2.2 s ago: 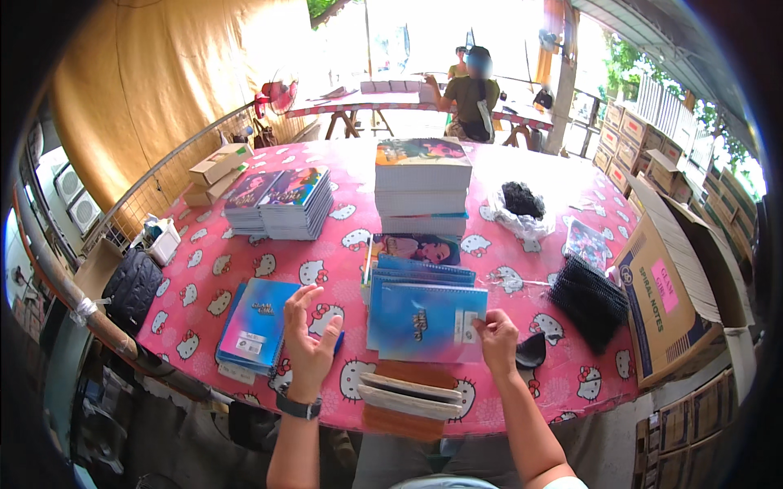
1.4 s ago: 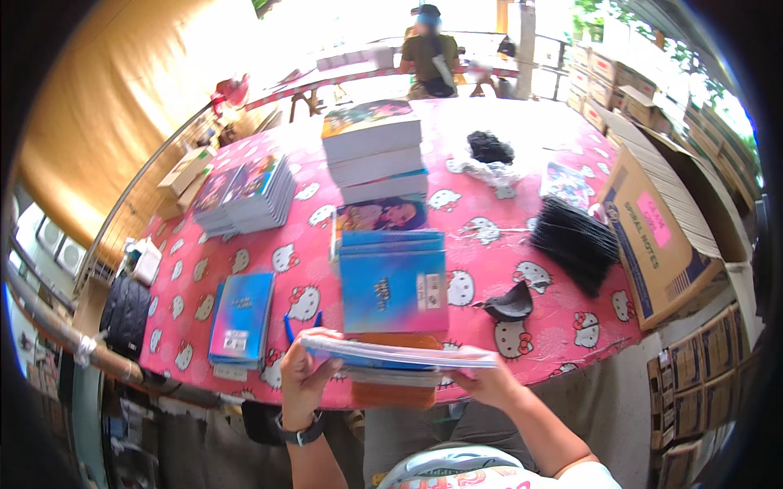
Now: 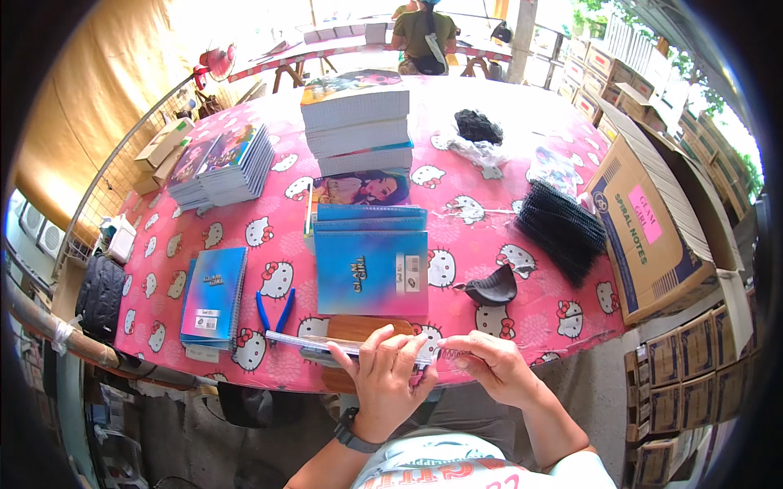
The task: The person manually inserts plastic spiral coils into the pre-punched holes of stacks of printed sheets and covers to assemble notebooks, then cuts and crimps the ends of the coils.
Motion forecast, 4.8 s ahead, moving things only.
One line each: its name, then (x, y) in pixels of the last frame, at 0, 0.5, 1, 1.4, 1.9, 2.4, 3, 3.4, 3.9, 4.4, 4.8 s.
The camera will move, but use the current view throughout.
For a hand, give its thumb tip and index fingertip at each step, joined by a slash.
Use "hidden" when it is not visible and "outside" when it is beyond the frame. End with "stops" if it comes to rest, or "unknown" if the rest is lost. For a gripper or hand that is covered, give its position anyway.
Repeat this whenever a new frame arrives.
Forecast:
blue and pink notebook: (349, 348) (348, 349) (340, 352) (333, 353) (327, 349) (337, 354) (344, 358) (349, 348) (362, 350) stops
black curved rubber pad: (492, 287) (492, 287) (492, 287) (473, 296) (457, 329) (437, 333) (390, 321) (395, 331) (376, 313) (367, 296) (345, 310)
black spiral coil: (459, 351) (454, 362) (472, 363) (477, 357) (466, 358) (453, 368) (435, 357) (425, 363) (408, 345) (401, 332) (377, 344)
left hand: (435, 365)/(421, 340) (437, 363)/(424, 337) (429, 366)/(424, 355) (439, 360)/(431, 340) (422, 362)/(410, 333) (414, 368)/(388, 331) (353, 348)/(297, 314) (359, 344)/(298, 313) (355, 342)/(302, 314) stops
right hand: (457, 360)/(446, 340) (448, 370)/(435, 352) (479, 301)/(500, 265) (471, 318)/(467, 289) (499, 342)/(444, 329) (475, 343)/(430, 333) (409, 344)/(390, 325) (429, 343)/(392, 333) (394, 328)/(373, 319) (362, 314)/(369, 293) (357, 314)/(342, 314)

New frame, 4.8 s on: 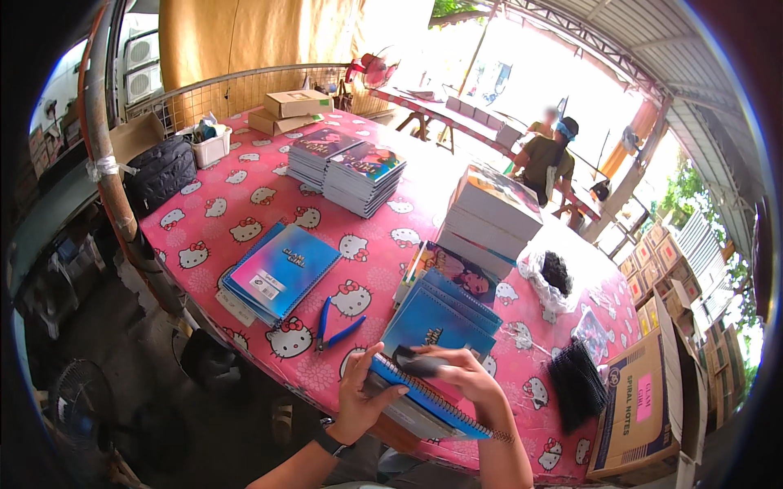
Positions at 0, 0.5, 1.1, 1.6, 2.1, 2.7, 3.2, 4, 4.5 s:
blue and pink notebook: (426, 401) (421, 401) (450, 424) (457, 394) (279, 271) stops
blue and pink notebook: (440, 330) (440, 330) (440, 330) (440, 330) (434, 344) (470, 361) (459, 388) (382, 382) (429, 398)
black curved rubber pad: (420, 363) (499, 374) (520, 402) stops
black spiral coil: (440, 402) (426, 396) (474, 427) (464, 377) (307, 286) stops
left hand: (405, 391)/(380, 345) (383, 379)/(378, 351) (471, 429)/(480, 418) (399, 363)/(402, 346) (237, 279)/(217, 275) (418, 342)/(419, 315) (408, 373)/(412, 353) (345, 340)/(344, 322) (424, 398)/(390, 341)
right hand: (440, 372)/(414, 364) (482, 391)/(503, 364) (471, 435)/(491, 420) (500, 399)/(525, 374) (471, 356)/(484, 349) (526, 381)/(535, 380) (473, 426)/(477, 416) (546, 388)/(554, 385) (573, 375)/(581, 366)

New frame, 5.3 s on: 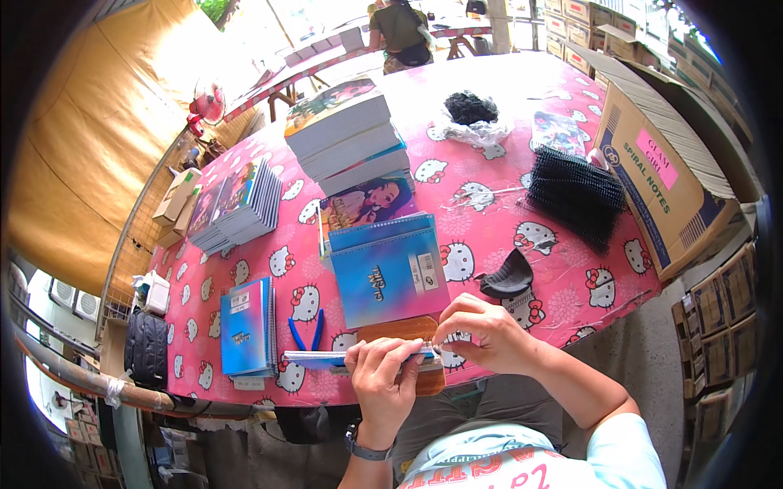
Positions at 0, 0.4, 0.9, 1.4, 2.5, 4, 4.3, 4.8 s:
blue and pink notebook: (352, 358) (353, 358) (355, 364) (354, 361) (361, 369) (381, 352) (379, 355) (374, 358)
black curved rubber pad: (508, 276) (508, 276) (508, 276) (506, 277) (435, 361) (401, 314) (393, 306) (370, 321)
black spiral coil: (450, 344) (451, 345) (456, 357) hidden (436, 382) (435, 348) (426, 348) (369, 364)
left hand: (421, 355)/(418, 343) (423, 357)/(417, 350) (433, 363)/(427, 353) (430, 346)/(424, 344) (412, 366)/(389, 352) (379, 352)/(323, 335) stops
right hand: (447, 348)/(438, 339) (448, 346)/(438, 342) (443, 367)/(419, 332) (503, 305)/(512, 272) (482, 370)/(435, 357) (415, 325)/(411, 311) (400, 311)/(400, 303) (387, 321)/(376, 324)

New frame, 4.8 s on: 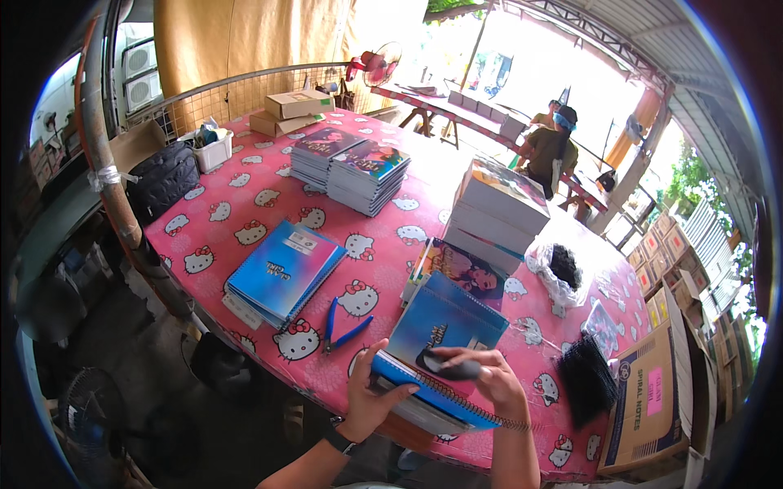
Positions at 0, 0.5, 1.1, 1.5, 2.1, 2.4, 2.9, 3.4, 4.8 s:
blue and pink notebook: (431, 394) (433, 398) (443, 401) (501, 424) (502, 421) (348, 308) (294, 253) (304, 261) (293, 262)
blue and pink notebook: (448, 328) (448, 328) (448, 328) (448, 328) (448, 328) (448, 328) (441, 337) (479, 338) (396, 387)
black curved rubber pad: (448, 364) (441, 367) (516, 378) (516, 386) stops
black spiral coil: (459, 400) (454, 408) (452, 398) (515, 426) (503, 419) (358, 282) (319, 273) (324, 282) (311, 276)
left hand: (414, 386)/(384, 339) (383, 369)/(382, 348) (392, 372)/(391, 360) (480, 422)/(488, 408) (488, 418)/(494, 404) (251, 251)/(260, 236) (330, 286)/(314, 244) (426, 319)/(405, 264) (302, 296)/(266, 268)
right hand: (468, 374)/(440, 368) (458, 374)/(430, 366) (501, 398)/(512, 378) (480, 431)/(495, 409) (483, 429)/(503, 411) (586, 389)/(595, 363) (472, 362)/(487, 351) (515, 364)/(527, 363) (544, 397)/(555, 389)

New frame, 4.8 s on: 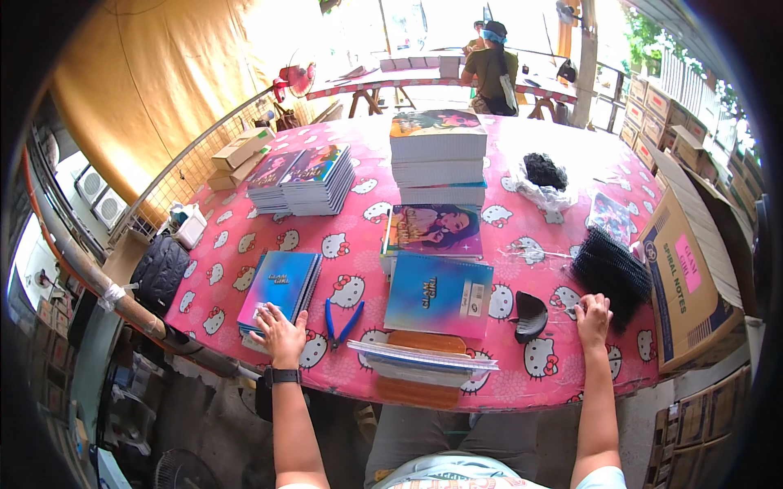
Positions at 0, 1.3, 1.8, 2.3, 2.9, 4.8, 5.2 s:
blue and pink notebook: (422, 358) (385, 360) (385, 359) (379, 357) (390, 358) (408, 339) (421, 332)
black curved rubber pad: (530, 315) (530, 315) (530, 315) (530, 315) (530, 315) (513, 350) (540, 369)
black spiral coil: hidden hidden (508, 368) (496, 374) (491, 383) (520, 378) (553, 365)
left hand: (303, 313)/(266, 304) (466, 373)/(481, 361) (465, 373)/(475, 368) (462, 378)/(469, 370) (472, 379)/(476, 373) (487, 375)/(479, 362) (491, 368)/(483, 358)
right hand: (576, 312)/(584, 300) (590, 292)/(589, 278) (510, 383)/(503, 362) (498, 377)/(490, 370) (493, 387)/(483, 366) (553, 355)/(498, 334) (579, 348)/(531, 358)

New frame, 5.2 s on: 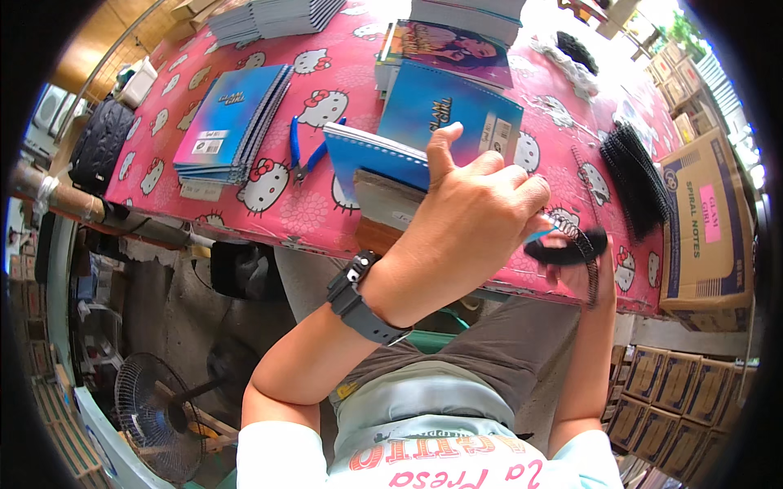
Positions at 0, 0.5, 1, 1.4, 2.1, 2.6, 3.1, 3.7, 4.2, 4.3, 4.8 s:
blue and pink notebook: (416, 171) (412, 171) (423, 189) (412, 189) (444, 201) (454, 199) (457, 203) (451, 202) (521, 218) (507, 213) (525, 216)
black curved rubber pad: (566, 248) (577, 193) (569, 188) (525, 191) (497, 172) (480, 148) (467, 139) (431, 141) (572, 191) stops
black spiral coil: (584, 248) (583, 243) (567, 246) (560, 249) (535, 234) (517, 218) (491, 203) (473, 197) (539, 215) (540, 213) (545, 211)
left hand: (542, 223)/(534, 205) (547, 218)/(531, 206) (510, 220)/(507, 186) (482, 223)/(484, 165) (402, 181)/(342, 131) (405, 185)/(357, 134) (408, 185)/(364, 133) (397, 182)/(359, 134) (455, 186)/(454, 158) (487, 201)/(487, 175) (504, 212)/(504, 187)
right hand: (617, 237)/(558, 231) (611, 202)/(574, 178) (619, 209)/(549, 185) (562, 201)/(524, 190) (533, 180)/(509, 171) (508, 158)/(484, 158) (518, 139)/(473, 147) (458, 140)/(438, 137) (576, 215)/(586, 176) (554, 228)/(565, 182) (554, 226)/(569, 186)

